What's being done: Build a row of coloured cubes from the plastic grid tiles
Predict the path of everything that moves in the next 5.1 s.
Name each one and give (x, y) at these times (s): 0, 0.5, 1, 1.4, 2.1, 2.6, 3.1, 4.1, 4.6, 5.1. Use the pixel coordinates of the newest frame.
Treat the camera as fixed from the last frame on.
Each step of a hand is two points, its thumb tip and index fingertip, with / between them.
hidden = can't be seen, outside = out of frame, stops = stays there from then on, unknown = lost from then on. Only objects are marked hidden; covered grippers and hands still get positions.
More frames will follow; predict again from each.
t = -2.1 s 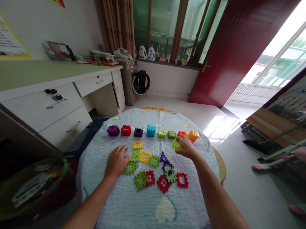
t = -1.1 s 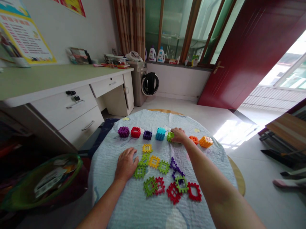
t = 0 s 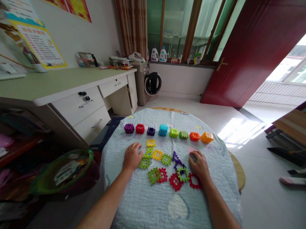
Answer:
yellow square grid tile: (151, 144) (151, 144) (151, 144) (150, 141) (145, 146) (143, 145) (143, 144) (144, 146) (148, 146) (145, 147)
yellow square grid tile: (157, 155) (157, 155) (157, 155) (157, 155) (157, 155) (157, 155) (157, 155) (159, 154) (160, 149) (160, 149)
left hand: (141, 151)/(141, 147) (142, 151)/(142, 147) (150, 148)/(152, 140) (149, 143)/(152, 142) (143, 150)/(143, 142) (144, 149)/(141, 143) (143, 148)/(141, 142) (156, 156)/(161, 154) (148, 147)/(152, 140) (144, 151)/(146, 144)

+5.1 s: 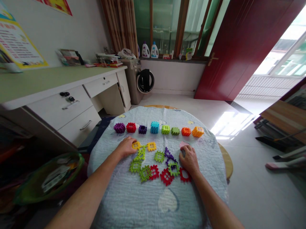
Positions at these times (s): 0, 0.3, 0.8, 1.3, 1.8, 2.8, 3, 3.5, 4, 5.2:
yellow square grid tile: (136, 146) (148, 144) (153, 145) (152, 145) (135, 143) (134, 145) (136, 142) (136, 142) (136, 142) (158, 145)
yellow square grid tile: (151, 146) (151, 146) (153, 147) (152, 146) (135, 145) (134, 147) (136, 144) (136, 144) (136, 144) (158, 146)
left hand: (135, 150)/(137, 143) (147, 149)/(149, 140) (153, 151)/(153, 144) (153, 150)/(150, 144) (135, 148)/(135, 141) (134, 150)/(134, 144) (137, 146)/(136, 140) (136, 147)/(135, 142) (137, 147)/(136, 142) (144, 148)/(142, 143)
right hand: (182, 154)/(180, 151) (182, 154)/(180, 151) (182, 154)/(180, 151) (182, 154)/(180, 151) (182, 154)/(180, 151) (182, 154)/(180, 151) (182, 154)/(180, 151) (182, 154)/(180, 151) (182, 154)/(180, 151) (163, 148)/(161, 140)

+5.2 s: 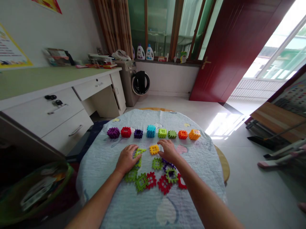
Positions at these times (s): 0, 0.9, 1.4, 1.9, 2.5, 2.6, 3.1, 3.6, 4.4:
yellow square grid tile: (154, 149) (194, 129) (196, 131) stops
yellow square grid tile: (154, 151) (194, 131) stops
left hand: (140, 153)/(139, 148) (137, 153)/(137, 150) (136, 153)/(137, 150) (136, 153)/(137, 150) (136, 153)/(137, 150) (136, 153)/(137, 150) (136, 153)/(137, 150) (133, 153)/(137, 151) (132, 155)/(138, 151)
right hand: (160, 153)/(158, 145) (194, 136)/(191, 127) (198, 135)/(195, 128) (198, 135)/(195, 128) (198, 136)/(194, 128) (198, 136)/(193, 128) (201, 133)/(202, 126) (180, 155)/(180, 152) (180, 154)/(180, 152)

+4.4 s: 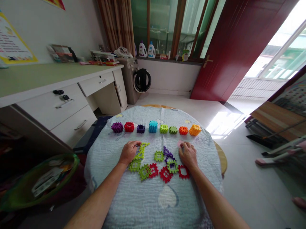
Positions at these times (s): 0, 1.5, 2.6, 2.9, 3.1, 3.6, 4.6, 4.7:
green square frame tile: (173, 167) (169, 159) (170, 145) (170, 145) (171, 146) (178, 159) (172, 160) (172, 160)
dark purple square tile: (170, 160) (167, 155) hidden hidden hidden (153, 152) stops
left hand: (135, 148)/(141, 144) (165, 156)/(168, 156) (170, 149)/(168, 146) (171, 150)/(172, 143) (172, 152)/(172, 142) (177, 159)/(176, 162) (154, 158)/(155, 149) (153, 157)/(156, 148)

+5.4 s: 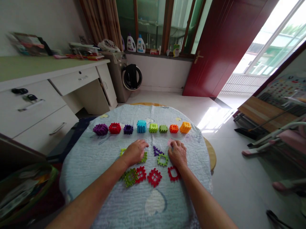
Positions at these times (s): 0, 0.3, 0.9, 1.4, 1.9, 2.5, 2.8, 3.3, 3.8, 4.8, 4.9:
dark purple square tile: (141, 147) (141, 145) (141, 145) (141, 145) (141, 146) (128, 127) stops
dark purple triangle tile: (157, 151) (157, 151) (157, 151) (143, 145) (142, 144) (128, 126) stops
left hand: (143, 151)/(148, 149) (147, 157)/(150, 158) (154, 154)/(158, 151) (139, 149)/(146, 140) (139, 149)/(145, 143) (124, 131)/(131, 122) (126, 131)/(134, 122) stops

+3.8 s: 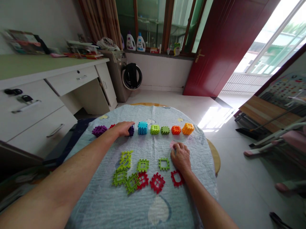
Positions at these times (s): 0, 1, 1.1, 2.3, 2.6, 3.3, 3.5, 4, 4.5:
left hand: (128, 134)/(135, 124) (128, 134)/(134, 123) (128, 133)/(134, 122) (130, 163)/(128, 152) (128, 163)/(128, 152) (119, 158)/(122, 154) (122, 159)/(124, 156) (120, 159)/(124, 155) (125, 159)/(125, 152)

